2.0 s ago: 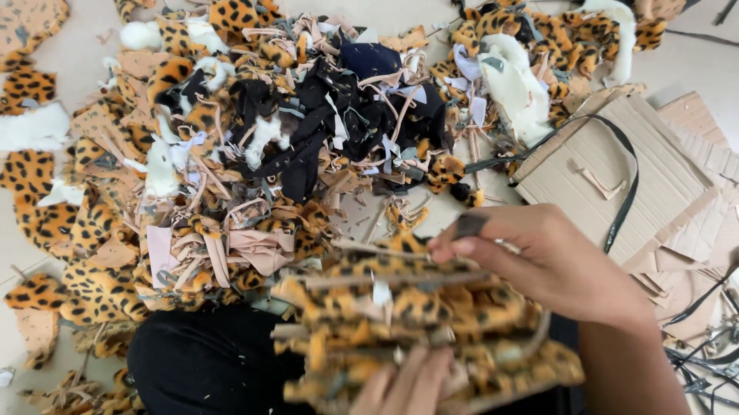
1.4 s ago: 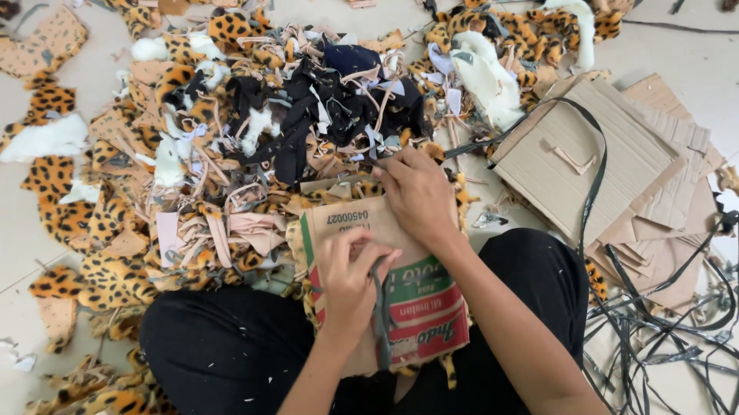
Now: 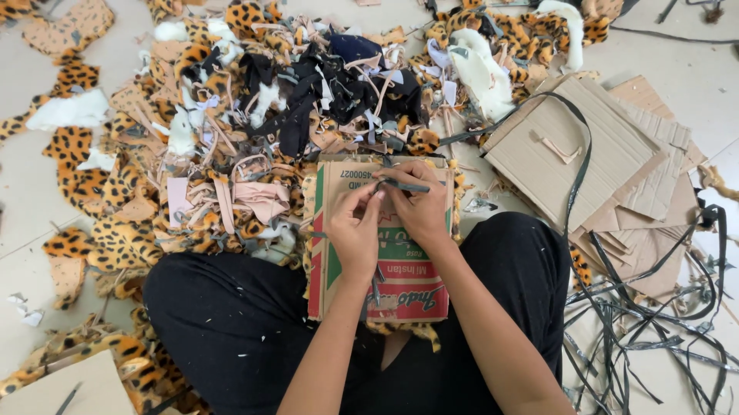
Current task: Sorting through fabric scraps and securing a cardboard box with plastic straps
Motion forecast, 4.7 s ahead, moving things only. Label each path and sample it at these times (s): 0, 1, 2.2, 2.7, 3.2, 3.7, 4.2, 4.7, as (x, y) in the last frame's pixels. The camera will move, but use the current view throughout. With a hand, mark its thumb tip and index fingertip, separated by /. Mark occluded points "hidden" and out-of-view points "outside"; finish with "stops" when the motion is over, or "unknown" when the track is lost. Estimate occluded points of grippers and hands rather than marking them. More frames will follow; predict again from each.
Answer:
Indomie cardboard bundle of leopard fabric: (381, 242) (346, 218) (349, 221) (350, 220) (350, 218) (355, 221) (354, 219) (353, 215)
black plastic tying strap: (390, 184) (408, 210) (415, 217) (407, 202) (420, 212) (418, 212) (424, 206) (416, 206)
left hand: (380, 193)/(379, 188) (401, 207)/(404, 207) (417, 211)/(410, 213) (411, 207)/(407, 210) (414, 215)/(421, 212) (417, 213)/(421, 215) (418, 213)/(418, 213) (404, 216)/(397, 217)
right hand: (387, 180)/(378, 173) (410, 216)/(412, 214) (419, 217)/(419, 212) (409, 234)/(399, 233) (413, 220)/(419, 210) (415, 218)/(412, 204) (418, 215)/(412, 202) (431, 196)/(431, 192)

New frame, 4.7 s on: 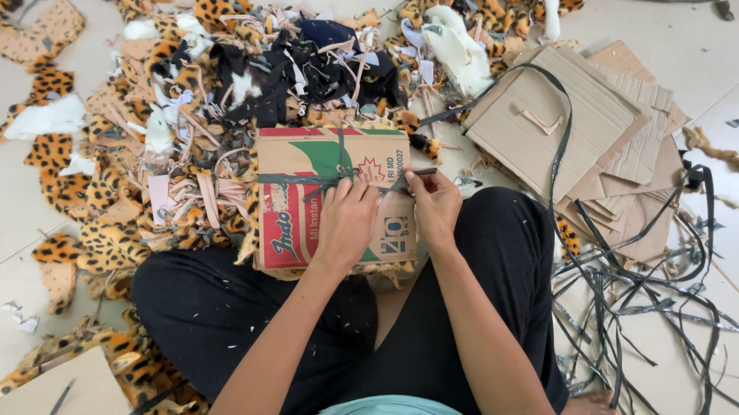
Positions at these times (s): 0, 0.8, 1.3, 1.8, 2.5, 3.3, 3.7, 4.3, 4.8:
black plastic tying strap: (395, 187) (408, 185) (401, 190) (398, 181) (395, 186) (397, 193) (400, 185) (343, 188) (373, 186)
left hand: (382, 197)/(375, 198) (402, 200)/(399, 197) (393, 192)/(397, 173) (393, 193)/(395, 177) (395, 195)/(389, 181) (394, 201)/(387, 207) (392, 204)/(389, 205) (310, 186)/(281, 156) (288, 177)/(262, 174)
right hand: (410, 176)/(410, 172) (416, 183)/(417, 184) (406, 189)/(397, 184) (400, 180)/(400, 178) (405, 195)/(400, 187) (404, 202)/(397, 198) (412, 180)/(407, 170) (331, 207)/(336, 166) (383, 179)/(417, 167)

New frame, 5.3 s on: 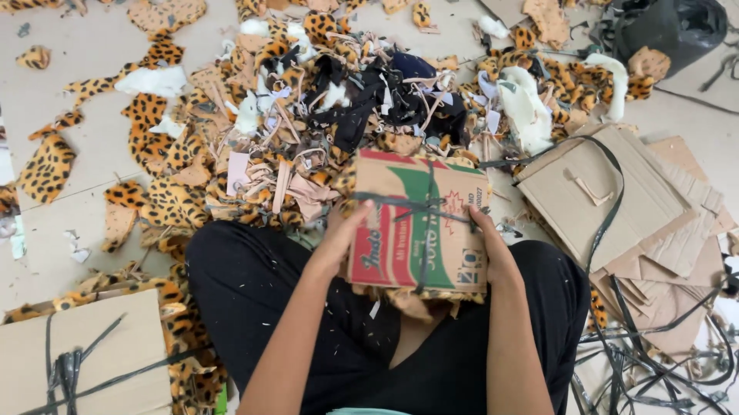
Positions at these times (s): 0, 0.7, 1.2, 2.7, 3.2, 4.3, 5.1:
Indomie cardboard bundle of leopard fabric: (418, 225) (374, 191) outside hidden hidden (186, 240) (186, 240)
black plastic tying strap: (456, 217) (433, 187) outside hidden hidden hidden hidden
long black plastic strap: (614, 210) (614, 210) (614, 210) (614, 210) (592, 228) (393, 204) (384, 216)
left hand: (390, 206)/(371, 195) (233, 226)/(245, 179) outside (262, 199)/(256, 172) (543, 263)/(553, 240) (305, 222)/(280, 193) (321, 225)/(307, 201)
right hand: (467, 202)/(462, 216) (498, 174)/(478, 151) outside/(115, 347) (332, 238)/(364, 199) (592, 248)/(589, 242) (467, 209)/(469, 209) (444, 217)/(441, 225)

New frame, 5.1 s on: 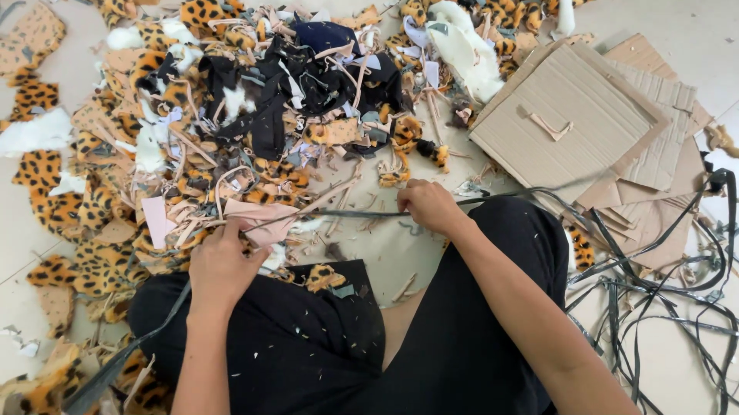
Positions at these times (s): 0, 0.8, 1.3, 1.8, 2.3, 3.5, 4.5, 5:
long black plastic strap: (346, 213) (370, 229) (360, 222) stops
second long black plastic strap: hidden hidden hidden hidden hidden (637, 251) (342, 281) (358, 231)
left hand: (270, 255)/(246, 234) (357, 243)/(354, 230) (350, 213)/(333, 194) (329, 202)/(312, 186) (432, 258)/(443, 253) (674, 234)/(660, 247) (335, 203)/(318, 187) (377, 274)/(360, 242)
right hand: (408, 202)/(406, 212) (373, 191)/(361, 187) (401, 178)/(387, 167) (376, 179)/(360, 161) (386, 203)/(369, 188) (667, 267)/(676, 248) (371, 293)/(369, 270) (367, 219)/(366, 217)

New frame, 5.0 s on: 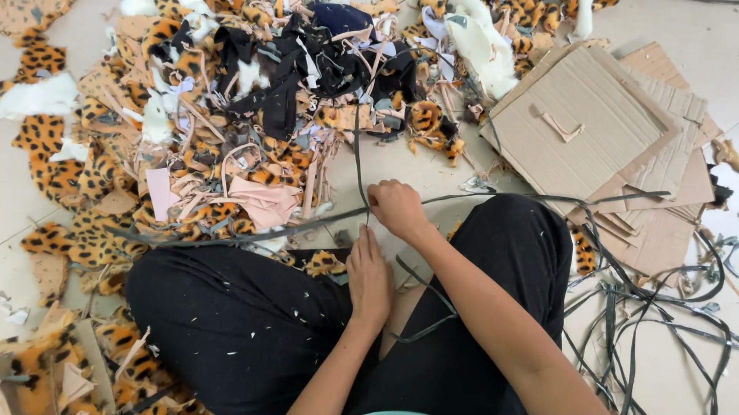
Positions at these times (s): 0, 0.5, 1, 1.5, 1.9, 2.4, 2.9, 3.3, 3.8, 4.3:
second long black plastic strap: (367, 219) (368, 212) (400, 302) stops
plain square cardboard sheet: (572, 127) (572, 127) (572, 127) (571, 129) (653, 100) (397, 157) (367, 208) (364, 203) (371, 209) (375, 208)
small L-shaped beige scrap: (560, 129) (560, 129) (560, 129) (560, 129) (626, 124) hidden hidden hidden hidden hidden
left hand: (384, 263)/(370, 230) (400, 249)/(381, 219) (412, 271)/(424, 237) (535, 136)/(528, 98) (581, 94)/(577, 69) (341, 195)/(342, 200) (314, 240)/(304, 233) (375, 249)/(340, 206) (354, 235)/(318, 208) (129, 135)/(57, 177)
right hand: (377, 208)/(376, 206) (370, 208)/(363, 198) (474, 141)/(473, 132) (587, 182)/(618, 172) (691, 159)/(732, 152) (484, 175)/(490, 143) (414, 210)/(422, 194) (387, 227)/(382, 186) (371, 223)/(372, 175) (229, 154)/(224, 63)

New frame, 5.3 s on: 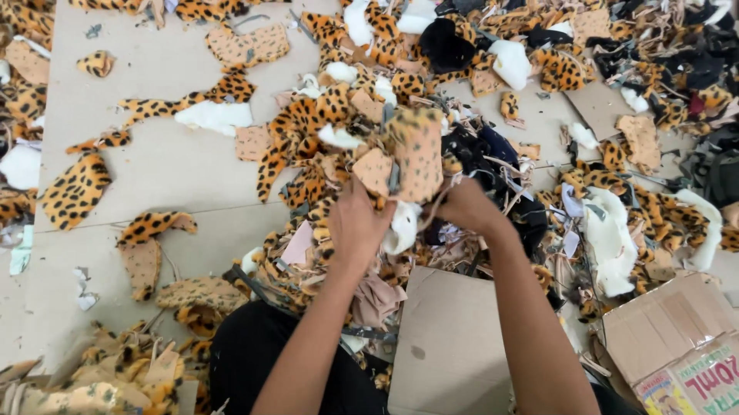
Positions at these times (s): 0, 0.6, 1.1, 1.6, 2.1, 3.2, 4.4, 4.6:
leopard fabric scrap with tan backing: (416, 150) (367, 169) (382, 168) (455, 154) (430, 263) (465, 324) (455, 309) (456, 308)
bunch of mixed leopard fabric scraps: (346, 173) (330, 153) (341, 167) (346, 200) stops
left hand: (391, 207)/(367, 184) (330, 127)/(287, 117) (342, 175)/(342, 170) (327, 194)/(272, 161) (395, 264)/(386, 260) (451, 327)/(432, 297) (424, 292)/(430, 277) (425, 296)/(431, 277)
right hand: (418, 213)/(423, 202) (395, 203)/(385, 155) (374, 187)/(391, 158) (428, 175)/(434, 161) (459, 268)/(462, 242) (508, 332)/(510, 317) (490, 305)/(497, 294) (486, 305)/(494, 294)

